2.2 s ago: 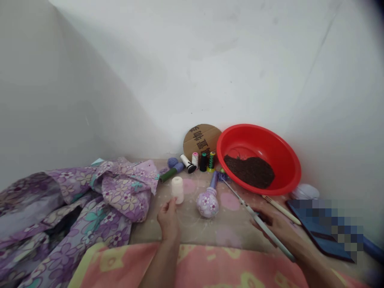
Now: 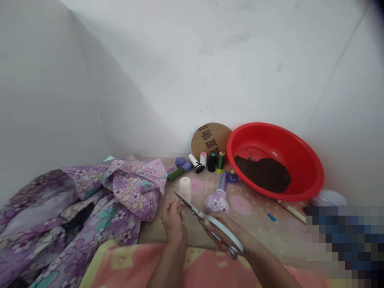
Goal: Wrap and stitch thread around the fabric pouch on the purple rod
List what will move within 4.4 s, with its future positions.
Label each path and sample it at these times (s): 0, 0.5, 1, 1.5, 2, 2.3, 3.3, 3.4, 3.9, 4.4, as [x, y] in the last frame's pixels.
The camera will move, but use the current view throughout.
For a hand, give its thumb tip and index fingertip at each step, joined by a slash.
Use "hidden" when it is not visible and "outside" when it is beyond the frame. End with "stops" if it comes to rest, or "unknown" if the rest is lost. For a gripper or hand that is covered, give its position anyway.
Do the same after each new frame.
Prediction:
scissors with grey handles: [209, 222] [252, 220] [268, 216] [267, 217] [283, 221] stops
white thread with needle: [180, 201] [187, 199] [207, 200] [224, 201] [225, 200] [225, 202] [214, 196] [213, 200] [235, 209] [252, 211]
left hand: [178, 198]/[178, 205] [188, 197]/[186, 201] [208, 197]/[207, 205] [227, 197]/[222, 207] [223, 201]/[218, 213] [224, 203]/[221, 213] [203, 192]/[198, 203] [205, 193]/[201, 204] [192, 186]/[186, 197] [216, 201]/[209, 209]
right hand: [205, 221]/[209, 231] [242, 218]/[236, 211] [265, 216]/[266, 209] [267, 219]/[270, 209] [234, 200]/[228, 195] [228, 203]/[225, 204] [231, 202]/[227, 202] [224, 209]/[218, 205] [284, 220]/[277, 224] [289, 219]/[288, 224]

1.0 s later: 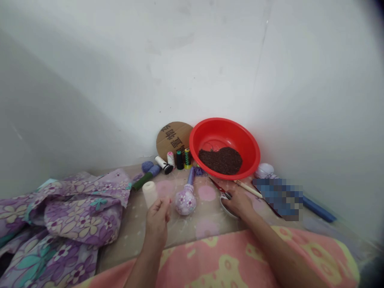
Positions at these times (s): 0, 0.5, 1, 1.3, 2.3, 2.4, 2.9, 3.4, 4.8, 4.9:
white thread with needle: [169, 201] [184, 196] [187, 195] [186, 197] [176, 194] [174, 199] [190, 201] [207, 199] [200, 196] [200, 195]
left hand: [169, 198]/[170, 205] [186, 192]/[184, 203] [184, 197]/[182, 209] [185, 198]/[185, 208] [160, 194]/[157, 207] [163, 195]/[160, 206] [148, 191]/[145, 204] [177, 199]/[172, 209] [188, 200]/[180, 188] [189, 202]/[181, 189]
right hand: [224, 198]/[225, 192] [226, 200]/[228, 191] [194, 193]/[190, 189] [188, 198]/[186, 199] [194, 195]/[191, 196] [186, 203]/[182, 201] [226, 198]/[223, 203] [231, 196]/[233, 200] unknown

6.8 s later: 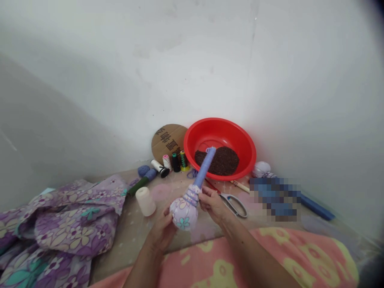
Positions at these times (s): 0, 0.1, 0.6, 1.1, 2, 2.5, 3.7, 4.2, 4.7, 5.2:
floral fabric pouch on purple rod: [191, 198] [191, 197] [187, 200] [186, 200] [187, 197] [184, 198] [182, 197] [181, 196] [183, 199] [184, 208]
white thread with needle: [200, 198] [200, 197] [194, 199] [194, 201] [191, 203] [187, 205] [192, 201] [191, 201] [193, 199] [191, 207]
left hand: [173, 214]/[179, 200] [174, 210]/[181, 199] [181, 215]/[178, 197] [184, 217]/[180, 201] [188, 214]/[182, 194] [186, 211]/[181, 195] [184, 209]/[179, 196] [181, 208]/[175, 195] [177, 204]/[175, 200] [176, 203]/[182, 208]
right hand: [198, 196]/[197, 192] [198, 195]/[197, 191] [193, 197]/[192, 193] [192, 198]/[190, 192] [189, 201]/[190, 196] [185, 204]/[186, 195] [190, 198]/[194, 204] [190, 200]/[193, 205] [192, 198]/[192, 191] [189, 207]/[187, 202]

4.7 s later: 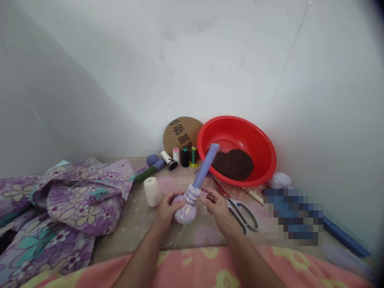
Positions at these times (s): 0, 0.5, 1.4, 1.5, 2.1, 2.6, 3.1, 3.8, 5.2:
floral fabric pouch on purple rod: [191, 197] [193, 208] [191, 199] [190, 198] [186, 195] [186, 196] [187, 197] stops
white thread with needle: [202, 199] [201, 208] [203, 194] [202, 195] [200, 200] [198, 199] [193, 203] stops
left hand: [184, 201]/[183, 196] [184, 200]/[189, 206] [192, 209]/[191, 197] [191, 207]/[190, 198] [183, 197]/[184, 192] [186, 199]/[185, 195] stops
right hand: [202, 198]/[201, 190] [198, 207]/[196, 201] [202, 192]/[200, 192] unknown

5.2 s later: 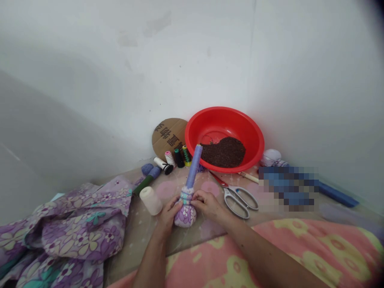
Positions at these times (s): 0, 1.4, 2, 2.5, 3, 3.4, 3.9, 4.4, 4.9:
white thread with needle: [191, 202] [188, 199] [186, 198] [191, 189] [215, 178] [196, 191] [189, 199] [208, 181] [201, 186]
right hand: [192, 202]/[192, 203] [189, 201]/[186, 200] [188, 198]/[186, 197] [193, 188]/[191, 191] [237, 163]/[235, 157] [197, 191]/[196, 192] [190, 200]/[189, 202] [225, 168]/[224, 171] [206, 186]/[203, 188]

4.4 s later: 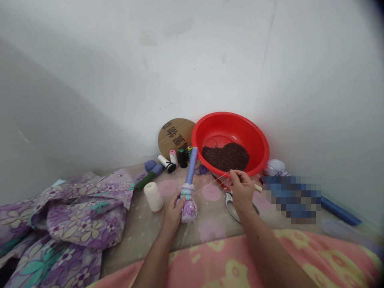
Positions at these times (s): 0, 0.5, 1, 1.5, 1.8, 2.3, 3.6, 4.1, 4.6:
white thread with needle: [213, 182] [205, 187] [194, 203] [209, 184] [210, 184] [206, 188] [195, 226] [205, 214] [218, 198]
right hand: [231, 172]/[229, 174] [209, 187]/[207, 189] [194, 204]/[191, 204] [223, 178]/[225, 182] [223, 176]/[223, 181] [211, 188]/[209, 191] [199, 235]/[195, 237] [219, 226]/[215, 228] [248, 204]/[249, 210]

